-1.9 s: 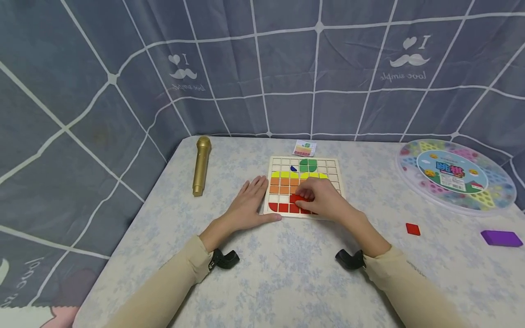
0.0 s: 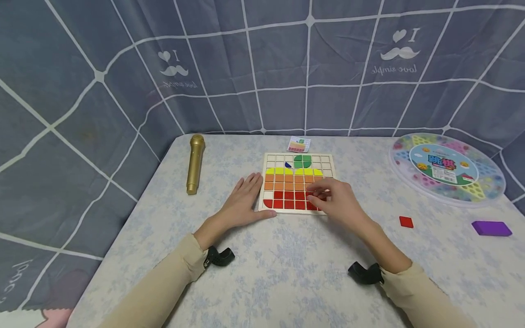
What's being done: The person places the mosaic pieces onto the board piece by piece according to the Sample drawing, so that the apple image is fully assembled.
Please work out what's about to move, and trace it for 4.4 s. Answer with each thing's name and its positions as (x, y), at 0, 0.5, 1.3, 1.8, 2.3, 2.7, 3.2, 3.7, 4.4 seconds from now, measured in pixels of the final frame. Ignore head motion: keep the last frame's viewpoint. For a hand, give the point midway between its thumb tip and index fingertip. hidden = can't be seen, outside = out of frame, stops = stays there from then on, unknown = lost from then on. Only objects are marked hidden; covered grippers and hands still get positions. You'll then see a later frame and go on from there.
red square mosaic tile: (406, 221) (405, 220) (403, 219) (389, 215) (379, 212) (359, 203) (312, 187) (273, 190) (268, 195)
right hand: (306, 196) (364, 197) (397, 221) (384, 219) (374, 213) (356, 200) (309, 185) (269, 187) (278, 186)

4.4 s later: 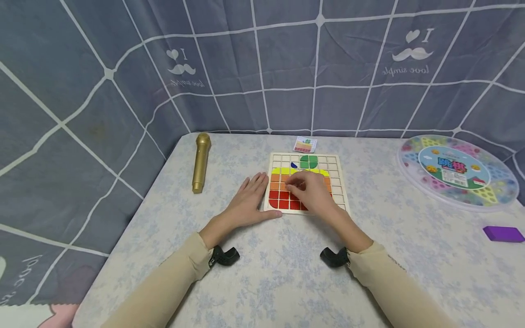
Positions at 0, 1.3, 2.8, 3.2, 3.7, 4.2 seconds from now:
right hand: (284, 186) (318, 197) (306, 174) (298, 166) (299, 166) unknown

